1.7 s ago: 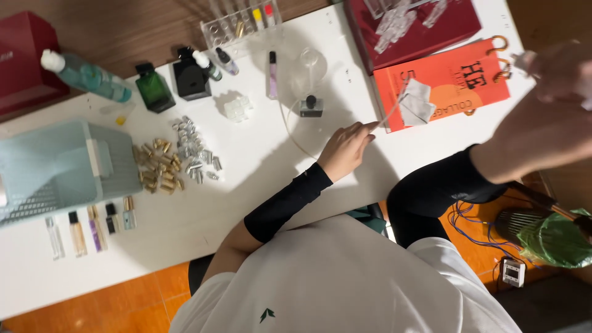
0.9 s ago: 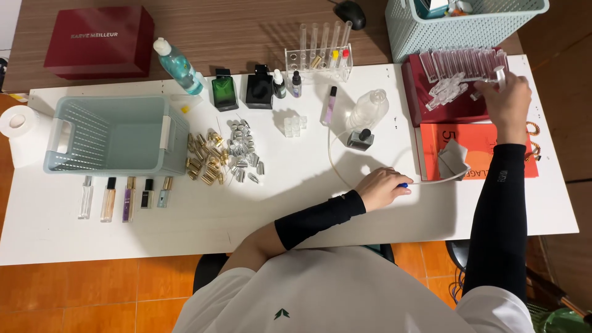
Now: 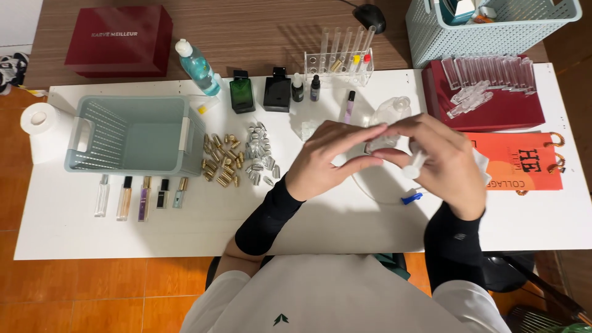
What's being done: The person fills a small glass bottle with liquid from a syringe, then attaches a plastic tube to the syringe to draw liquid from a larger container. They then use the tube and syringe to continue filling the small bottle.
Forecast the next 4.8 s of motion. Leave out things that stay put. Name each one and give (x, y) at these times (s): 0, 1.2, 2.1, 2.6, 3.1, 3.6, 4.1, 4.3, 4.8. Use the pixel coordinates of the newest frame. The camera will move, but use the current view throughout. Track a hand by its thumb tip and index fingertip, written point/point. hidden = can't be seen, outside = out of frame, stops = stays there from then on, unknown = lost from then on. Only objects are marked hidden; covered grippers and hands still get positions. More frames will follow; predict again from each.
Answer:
plastic syringe: (416, 161) (465, 132) (462, 129) (454, 123) (452, 115) (438, 115) (429, 113) (424, 116) (408, 121)
small clear glass bottle: (381, 143) (361, 127) (360, 130) (362, 130) (374, 126) (377, 127) (372, 129) (368, 131) (358, 138)
left hand: (377, 166)/(381, 125) (361, 148)/(361, 127) (364, 156)/(365, 134) (365, 156)/(366, 133) (366, 153)/(368, 131) (368, 152)/(369, 131) (366, 155)/(367, 133) (366, 155)/(366, 132) (366, 159)/(365, 136)
right hand: (382, 153)/(392, 130) (564, 137)/(470, 162) (546, 131)/(472, 150) (536, 119)/(466, 147) (520, 100)/(465, 133) (502, 94)/(454, 129) (472, 90)/(450, 127) (460, 92)/(449, 125) (442, 103)/(442, 113)

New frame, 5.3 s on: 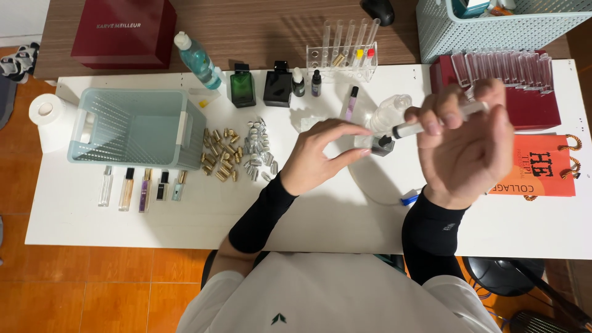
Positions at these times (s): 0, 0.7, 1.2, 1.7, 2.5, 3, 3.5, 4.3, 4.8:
plastic syringe: (437, 120) (521, 120) outside outside (530, 184) (456, 180) (393, 178) (402, 165) (396, 160)
small clear glass bottle: (364, 142) (330, 151) (327, 159) stops
clear plastic tube with blue clamp: (410, 199) (410, 199) (410, 199) (434, 187) (289, 210) (245, 205) (258, 214) (285, 208) (283, 209)
left hand: (367, 155)/(366, 134) (329, 159)/(325, 146) (403, 179)/(402, 157) (417, 194)/(435, 174) (343, 172)/(352, 163) (316, 154)/(331, 136) (317, 147)/(326, 137) (330, 144)/(333, 135) (332, 149)/(334, 138)
right hand: (503, 107)/(477, 112) outside/(587, 131) outside outside (555, 206)/(581, 166) (452, 190)/(505, 180) (387, 185)/(402, 165) (379, 174)/(392, 147) (370, 165)/(382, 143)

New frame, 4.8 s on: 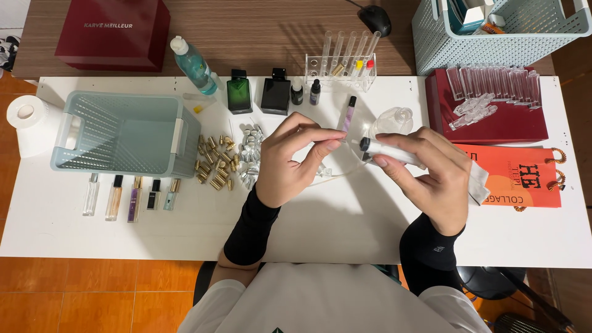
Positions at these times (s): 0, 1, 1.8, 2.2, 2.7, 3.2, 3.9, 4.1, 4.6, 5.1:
plastic syringe: (398, 153) (405, 157) (524, 163) (588, 174) (425, 187) (382, 171) (355, 189) (353, 185) (348, 182) (419, 203)
clear plastic tube with blue clamp: (314, 182) (332, 173) (363, 154) (402, 174) (305, 169) (295, 160) (284, 149) (282, 148) (283, 146) (312, 171)
left hand: (338, 142)/(340, 131) (349, 145)/(355, 133) (364, 157)/(369, 159) (400, 203)/(413, 153) (416, 195)/(432, 171) (359, 158)/(385, 164) (316, 140)/(342, 159) (313, 137)/(339, 156) (307, 137)/(334, 153) (371, 160)/(403, 165)
right hand: (373, 158)/(385, 136) (387, 161)/(396, 140) (512, 168)/(526, 152) outside/(557, 187) (433, 189)/(453, 177) (391, 189)/(397, 188) (365, 208)/(374, 212) (365, 212)/(375, 214) (369, 219)/(380, 220) (409, 234)/(436, 195)

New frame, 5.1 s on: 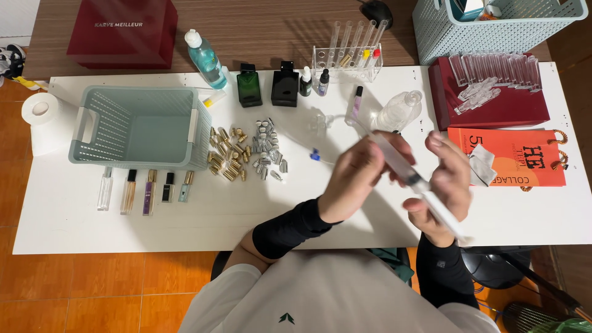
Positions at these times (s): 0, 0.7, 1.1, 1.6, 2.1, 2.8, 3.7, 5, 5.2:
plastic syringe: (416, 182) (517, 185) (500, 171) (502, 152) (485, 150) (476, 137) (477, 128) (479, 137) (479, 139)
clear plastic tube with blue clamp: (315, 155) (392, 223) (390, 223) (362, 214) (369, 211) (363, 214) (365, 223) (357, 222) (358, 223)
left hand: (370, 145)/(399, 150) (399, 194)/(408, 187) (413, 181)/(421, 168) (409, 163)/(413, 155) (410, 161)/(412, 154) (405, 159)/(405, 152) (402, 155)/(404, 150) (402, 163)/(408, 158) (403, 163)/(408, 160)
right hand: (408, 210)/(432, 174) outside/(553, 217) (572, 178)/(537, 172) (530, 161)/(529, 157) (558, 160)/(526, 156) (558, 137)/(503, 157) (554, 122)/(489, 143) (551, 137)/(485, 148) (551, 137)/(485, 149)

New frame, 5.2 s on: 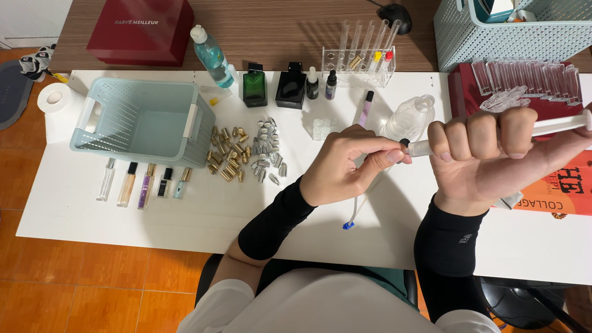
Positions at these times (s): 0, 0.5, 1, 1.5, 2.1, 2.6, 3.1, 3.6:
plastic syringe: (500, 135) (504, 150) (453, 156) (358, 163) (362, 159) (366, 160) (374, 155) (377, 159)
clear plastic tube with blue clamp: (349, 225) (338, 238) (344, 203) (335, 160) (346, 142) (342, 132) (343, 129) (344, 139)
left hand: (399, 155)/(406, 153) (394, 162)/(402, 171) (318, 106)/(332, 112) (186, 87)/(210, 74) (218, 85)/(230, 47) (335, 128)/(339, 121) (333, 120)/(338, 112) (335, 134)/(337, 125)
right hand: outside/(507, 147) outside/(539, 162) (431, 183)/(416, 151) (344, 186)/(340, 153) (366, 166)/(342, 148) (373, 163)/(345, 134) (349, 155)/(347, 135) (351, 158)/(347, 142)

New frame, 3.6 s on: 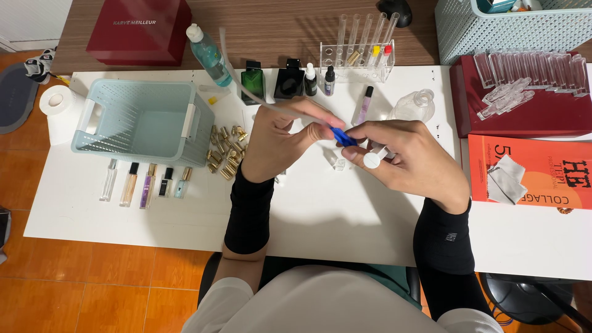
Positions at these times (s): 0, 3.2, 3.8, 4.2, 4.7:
plastic syringe: (377, 156) (521, 95) (519, 102) (502, 98) (485, 99)
small clear glass bottle: (340, 164) (377, 126) (387, 140) (392, 141) (392, 140)
clear plastic tube with blue clamp: (342, 137) (440, 191) stops
left hand: (334, 132)/(336, 123) (378, 142)/(375, 119) (388, 157)/(388, 132) (395, 159)/(397, 132) (394, 159)/(399, 130)
right hand: (351, 156)/(347, 139) outside outside/(539, 128) outside/(521, 124) (568, 67)/(506, 123)

